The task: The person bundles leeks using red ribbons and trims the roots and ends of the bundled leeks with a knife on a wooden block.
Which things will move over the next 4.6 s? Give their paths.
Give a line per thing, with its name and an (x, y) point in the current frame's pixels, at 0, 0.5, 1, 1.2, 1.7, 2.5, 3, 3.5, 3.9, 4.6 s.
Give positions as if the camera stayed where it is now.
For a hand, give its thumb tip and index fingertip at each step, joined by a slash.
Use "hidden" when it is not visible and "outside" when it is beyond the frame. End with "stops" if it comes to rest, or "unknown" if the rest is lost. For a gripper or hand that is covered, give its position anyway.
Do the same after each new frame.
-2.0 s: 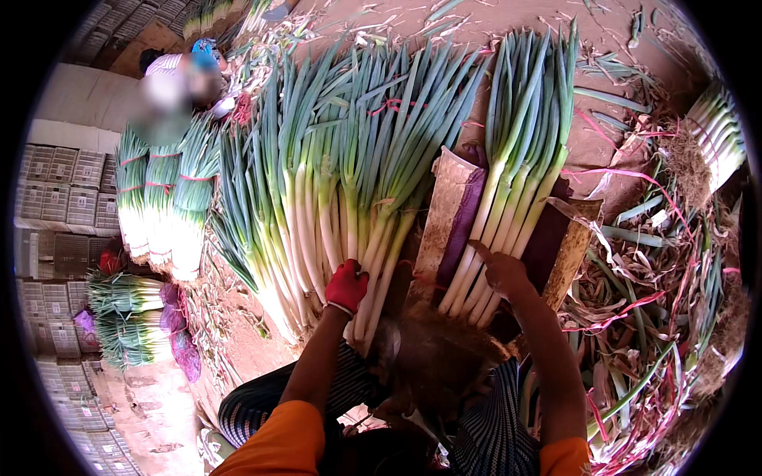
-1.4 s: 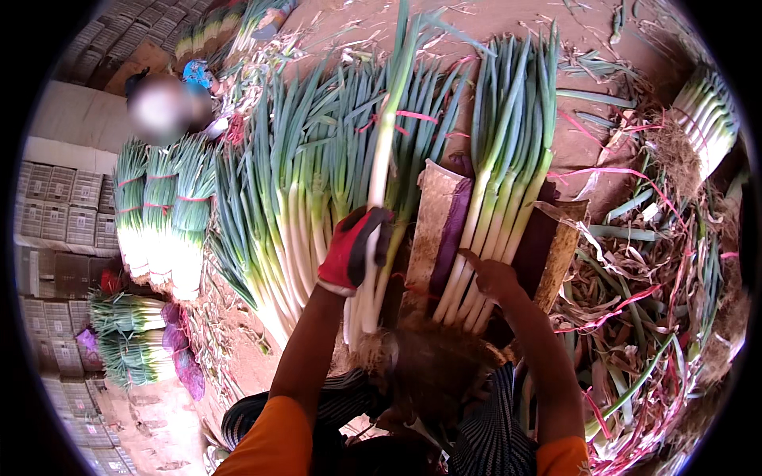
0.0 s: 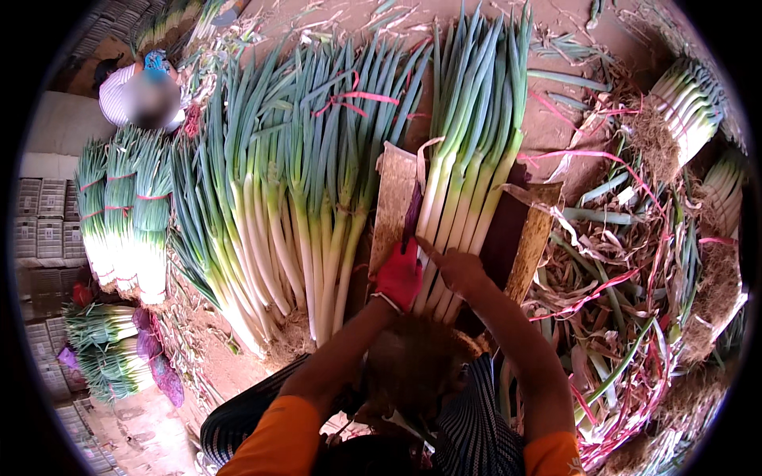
dry strip of leek skin: (423, 155) (428, 145) (210, 113) hidden hidden hidden hidden hidden hidden hidden
leek: hidden hidden hidden (301, 209) (292, 211) (416, 190) stops
leek: hidden hidden hidden hidden hidden hidden (326, 223) (326, 223) (326, 226) (402, 146)
left hand: (419, 263)/(413, 239) (428, 157)/(420, 137) (196, 126)/(212, 117) (245, 242)/(252, 243) (298, 253)/(293, 253) (414, 230)/(401, 225) (411, 240)/(402, 221) (381, 257)/(382, 249) (335, 282)/(319, 277) (392, 205)/(382, 203)

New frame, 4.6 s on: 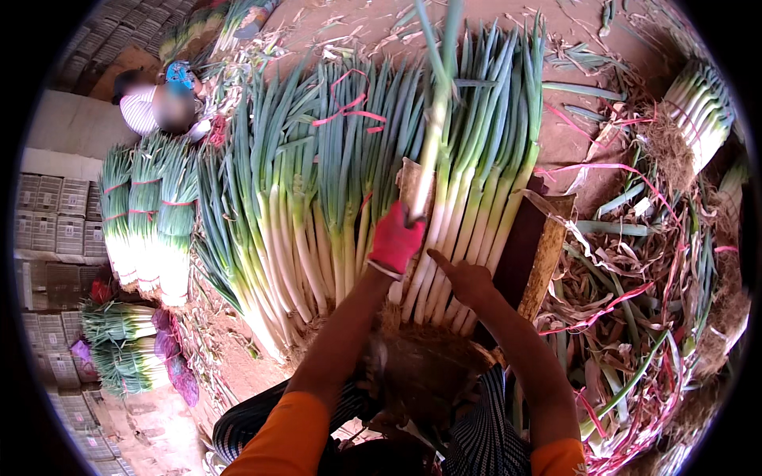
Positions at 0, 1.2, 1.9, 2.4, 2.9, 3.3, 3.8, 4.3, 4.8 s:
leek: (427, 161) (433, 203) (437, 199) (437, 199) hidden hidden hidden hidden hidden
leek: hidden (340, 237) (338, 238) (335, 214) (428, 199) stops
left hand: (417, 218)/(407, 215) (417, 286)/(404, 278) (337, 275)/(330, 275) (338, 248)/(337, 249) (420, 237)/(412, 236) (408, 294)/(393, 289) (406, 290)/(400, 288) (362, 327)/(348, 325) (368, 327)/(350, 318)
right hand: (460, 279)/(433, 250) (460, 282)/(435, 251) (449, 275)/(422, 242) (449, 276)/(428, 243) (445, 277)/(426, 246) (447, 277)/(426, 246) (445, 283)/(417, 248) (444, 280)/(414, 255) (443, 283)/(411, 255)

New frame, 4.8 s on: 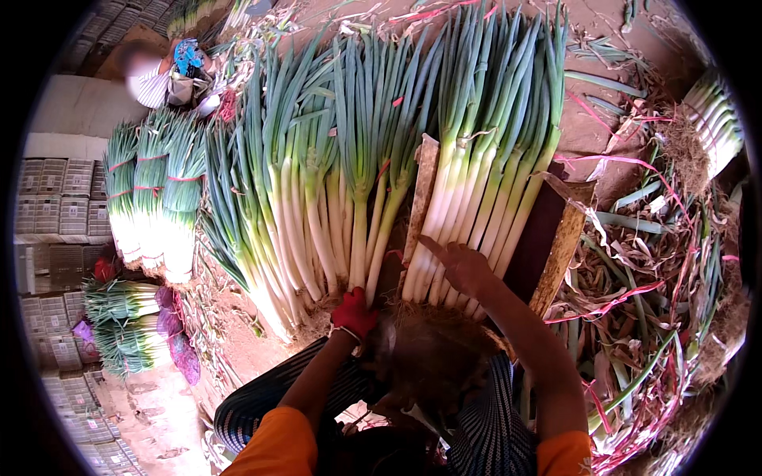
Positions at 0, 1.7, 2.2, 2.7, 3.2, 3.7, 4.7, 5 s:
leek: (360, 205) (550, 194) (549, 189) (549, 189) (549, 189) (549, 189) hidden hidden
leek: hidden hidden (313, 213) (339, 203) (532, 170) (571, 190) (558, 195) (558, 195)
left hand: (376, 308)/(358, 299) (501, 309)/(489, 307) (351, 269)/(344, 267) (338, 256)/(330, 257) (472, 309)/(467, 290) (500, 328)/(498, 320) (398, 249)/(397, 243) (335, 239)/(316, 235)
right hand: (457, 266)/(425, 235) (519, 211)/(525, 209) (514, 221)/(516, 223) (512, 221)/(512, 220) (511, 163)/(516, 157) (572, 155)/(594, 152) (520, 236)/(527, 237) (521, 236)/(526, 237)

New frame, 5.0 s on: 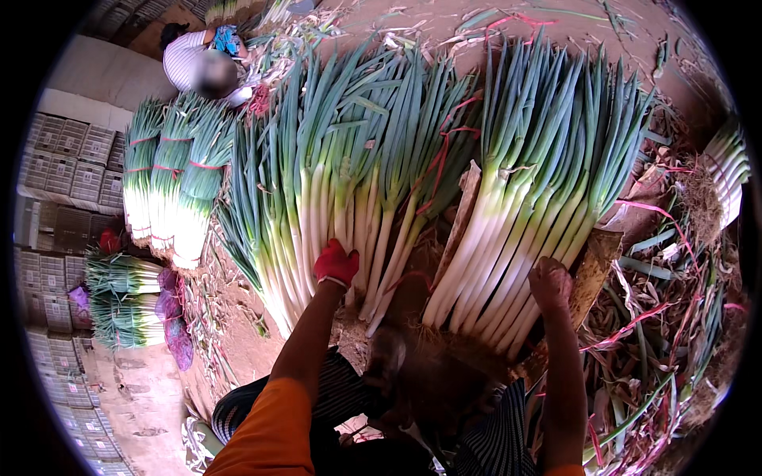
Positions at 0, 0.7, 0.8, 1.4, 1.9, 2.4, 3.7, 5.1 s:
leek: hidden hidden (367, 212) (382, 217) (442, 230) (589, 237) hidden hidden
leek: hidden hidden hidden hidden hidden hidden (304, 207) (488, 220)
left hand: (353, 253)/(334, 246) (348, 258)/(334, 243) (347, 253)/(339, 237) (384, 247)/(371, 244) (445, 289)/(451, 286) (510, 360)/(511, 348) (326, 258)/(309, 255) (454, 399)/(450, 374)
right hand: (536, 270)/(542, 271) (532, 272)/(536, 273) (535, 270)/(540, 271) (532, 273)/(537, 271) (490, 243)/(475, 231) (607, 187)/(617, 195) (546, 263)/(550, 265) (503, 239)/(485, 228)

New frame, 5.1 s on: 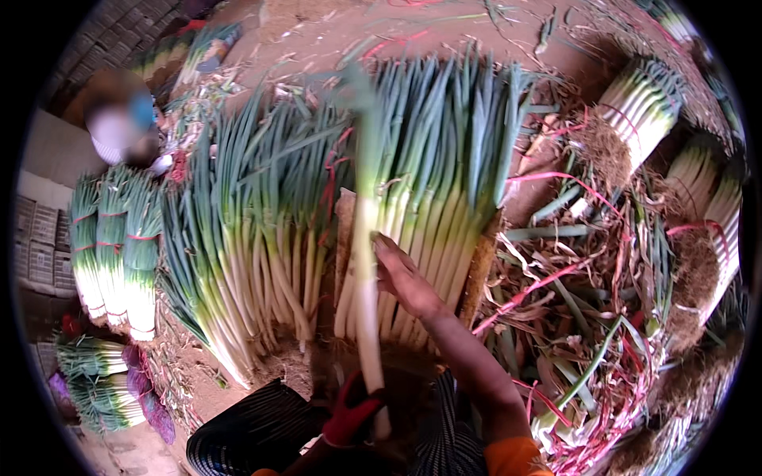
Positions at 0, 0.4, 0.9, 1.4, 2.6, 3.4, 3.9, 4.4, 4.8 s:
leek: (367, 232) (481, 211) (491, 237) (494, 224) hidden hidden hidden hidden hidden
loose bunch of leeks: hidden hidden hidden (239, 256) (239, 256) (245, 260) (226, 256) (241, 261) (235, 273)
left hand: (381, 396)/(374, 375) (443, 343)/(434, 331) (456, 339)/(447, 332) (379, 314)/(377, 303) (252, 293)/(243, 289) (265, 298)/(250, 292) (239, 283)/(247, 275) (253, 300)/(273, 299) (250, 309)/(269, 301)
right hand: (381, 245)/(375, 240) (470, 195)/(486, 195) (491, 229)/(495, 202) (510, 226)/(512, 206) (280, 285)/(286, 279) (262, 281)/(270, 272) (253, 276)/(257, 269) (266, 285)/(274, 279) (250, 296)/(258, 276)

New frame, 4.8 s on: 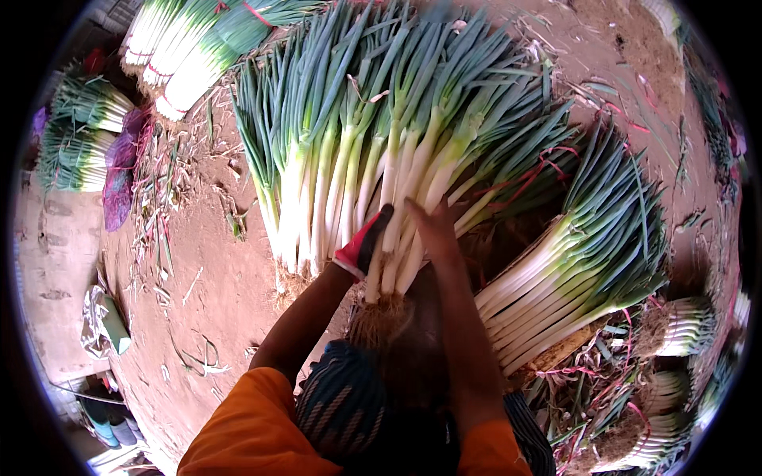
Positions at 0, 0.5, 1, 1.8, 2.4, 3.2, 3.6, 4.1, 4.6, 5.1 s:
loose bunch of leeks: (414, 173) (411, 190) (414, 206) (401, 204) (410, 184) (593, 158) (611, 252) (561, 274) (565, 244) (565, 244)
left hand: (384, 212)/(401, 215) (386, 251)/(397, 252) (375, 271)/(397, 276) (352, 256)/(364, 256) (362, 294)/(338, 254) (520, 293)/(517, 211) (549, 317)/(547, 273) (500, 327)/(497, 305) (392, 198)/(380, 187) (399, 210)/(374, 188)
right hand: (406, 206)/(421, 190) (410, 229)/(425, 220) (407, 277)/(416, 263) (367, 279)/(391, 261) (381, 231)/(389, 223) (596, 198)/(597, 181) (595, 277)/(606, 285) (540, 298)/(573, 291) (511, 303)/(516, 290) (419, 213)/(424, 204)

